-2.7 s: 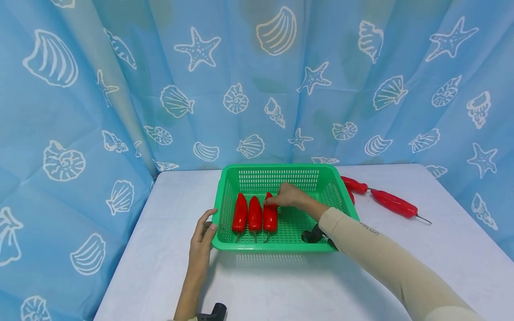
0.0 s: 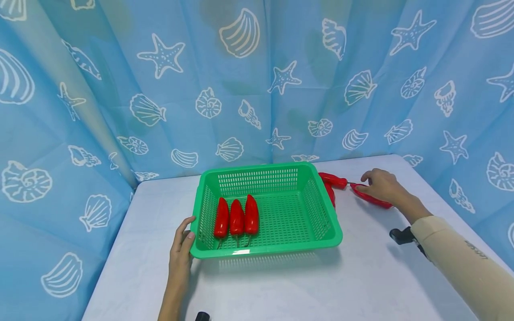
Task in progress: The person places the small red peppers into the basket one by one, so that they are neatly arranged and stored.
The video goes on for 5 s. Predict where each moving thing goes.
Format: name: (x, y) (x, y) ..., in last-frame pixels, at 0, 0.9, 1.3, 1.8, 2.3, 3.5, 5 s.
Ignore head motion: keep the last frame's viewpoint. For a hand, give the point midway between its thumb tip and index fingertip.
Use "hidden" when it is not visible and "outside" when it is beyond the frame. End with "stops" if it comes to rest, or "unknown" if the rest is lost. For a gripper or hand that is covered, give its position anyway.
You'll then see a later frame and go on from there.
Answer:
red pepper: (372, 196) (371, 199) (371, 205) (373, 205) (370, 197) (346, 187) (292, 194)
right hand: (359, 186) (361, 192) (362, 196) (364, 193) (362, 185) (338, 173) (288, 182)

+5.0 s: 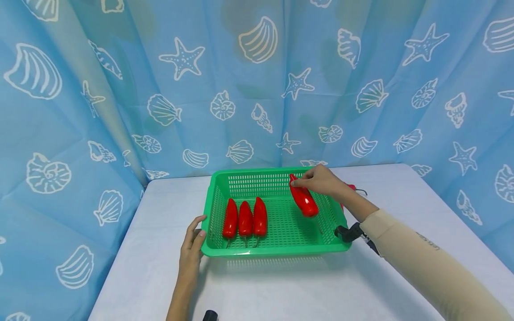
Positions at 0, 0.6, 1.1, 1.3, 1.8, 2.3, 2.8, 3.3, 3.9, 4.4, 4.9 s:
red pepper: (304, 197) (294, 201) (287, 203) (286, 206) (280, 209) (279, 212) (275, 215) stops
right hand: (298, 185) (293, 190) (288, 192) (286, 194) (281, 197) (280, 198) (279, 200) (281, 198) (305, 179) (339, 179) (345, 186)

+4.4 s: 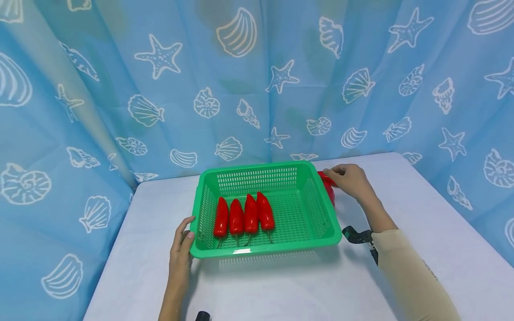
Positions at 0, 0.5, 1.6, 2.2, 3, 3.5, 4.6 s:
red pepper: (330, 193) (330, 193) (331, 197) (336, 201) (339, 188) (341, 179) (298, 188)
right hand: (328, 172) (335, 179) (330, 195) (336, 193) unknown

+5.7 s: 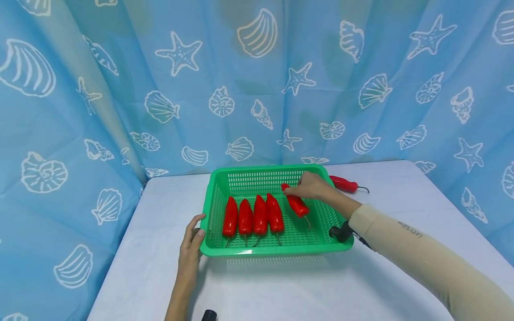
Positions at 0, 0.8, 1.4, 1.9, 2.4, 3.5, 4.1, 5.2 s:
red pepper: (296, 202) (293, 210) stops
right hand: (296, 192) (293, 199) (292, 204) (296, 196) (313, 173) (331, 173) (330, 177) (343, 180)

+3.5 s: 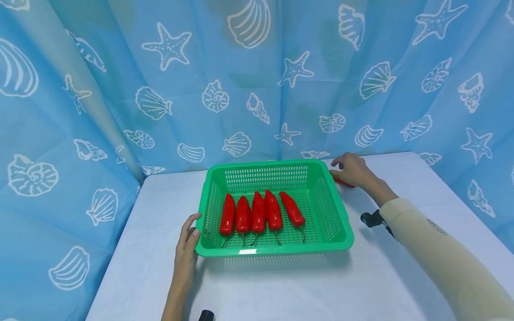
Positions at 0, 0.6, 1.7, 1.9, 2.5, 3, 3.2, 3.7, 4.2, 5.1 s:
red pepper: (343, 179) (338, 175) (350, 182) (354, 181) (357, 180) (354, 179) (351, 179) (335, 186) (319, 191) (308, 199)
right hand: (331, 168) (330, 172) (344, 175) (347, 173) (352, 170) (350, 168) (347, 168) (332, 174) (317, 180) (308, 189)

